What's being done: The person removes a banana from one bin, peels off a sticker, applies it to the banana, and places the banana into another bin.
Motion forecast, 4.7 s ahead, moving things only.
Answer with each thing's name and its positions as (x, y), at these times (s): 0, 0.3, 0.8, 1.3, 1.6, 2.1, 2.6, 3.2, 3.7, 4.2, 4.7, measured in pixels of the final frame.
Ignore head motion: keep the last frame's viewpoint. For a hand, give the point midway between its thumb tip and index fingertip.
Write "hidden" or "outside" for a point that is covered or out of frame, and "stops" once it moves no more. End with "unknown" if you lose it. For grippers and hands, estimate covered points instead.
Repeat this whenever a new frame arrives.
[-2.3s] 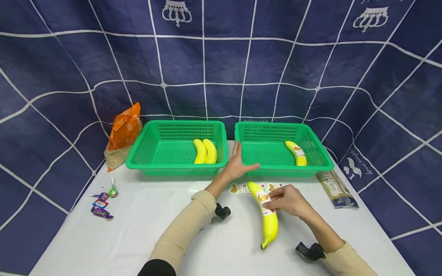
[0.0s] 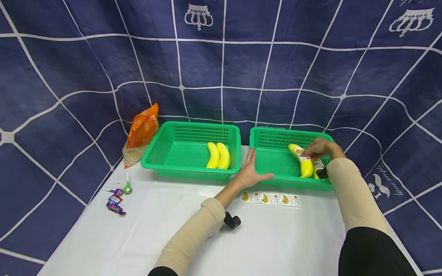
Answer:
right hand: (303, 157) (304, 161) (307, 163) (309, 161) (307, 160) (308, 161) (306, 155) (299, 153) (294, 155) (293, 153) (287, 156)

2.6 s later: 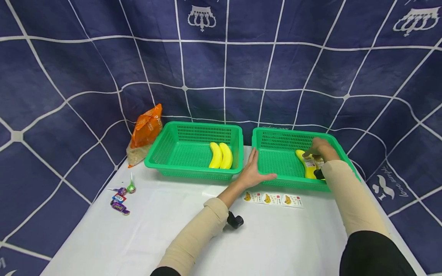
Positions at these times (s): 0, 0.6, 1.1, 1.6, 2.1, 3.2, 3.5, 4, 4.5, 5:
right hand: (309, 155) (302, 154) (297, 155) (295, 153) (290, 156) (284, 156) (270, 150) (239, 146) (220, 144) (215, 147)

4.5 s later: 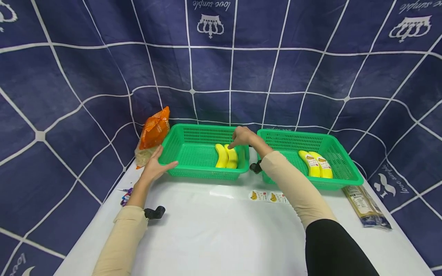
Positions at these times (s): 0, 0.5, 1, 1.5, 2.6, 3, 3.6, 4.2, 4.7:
yellow banana: (222, 156) (222, 156) (222, 156) (221, 157) (220, 157) (221, 157) (222, 151) (231, 148) (245, 153)
right hand: (227, 145) (221, 147) (221, 147) (219, 153) (217, 155) (217, 154) (219, 146) (229, 143) (243, 151)

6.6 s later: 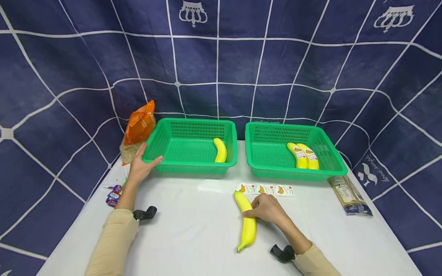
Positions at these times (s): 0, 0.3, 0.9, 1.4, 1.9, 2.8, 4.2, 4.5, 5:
left hand: (147, 150) (147, 149) (170, 161) (224, 195) unknown
right hand: (246, 216) (245, 217) (246, 218) (246, 217) (246, 217) (247, 213) (240, 190) stops

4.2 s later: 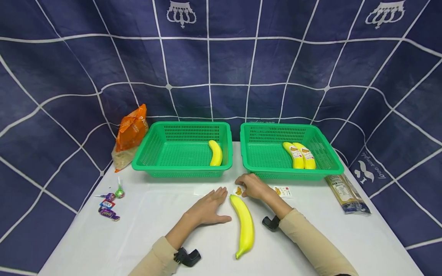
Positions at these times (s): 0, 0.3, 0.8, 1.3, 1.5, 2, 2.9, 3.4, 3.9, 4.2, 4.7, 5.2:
white sticker with banana picture: (242, 191) (242, 191) (241, 192) (241, 192) (243, 192) (251, 191) (252, 204) (252, 207) (247, 214) stops
right hand: (237, 192) (237, 194) (238, 194) (239, 191) (242, 192) (248, 187) (251, 198) (251, 202) (246, 209) stops

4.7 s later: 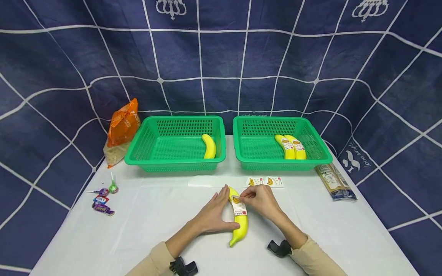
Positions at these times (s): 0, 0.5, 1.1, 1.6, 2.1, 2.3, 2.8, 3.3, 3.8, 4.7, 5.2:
right hand: (238, 202) (238, 202) (240, 201) (239, 203) (241, 208) (241, 211) (240, 210) (238, 202) stops

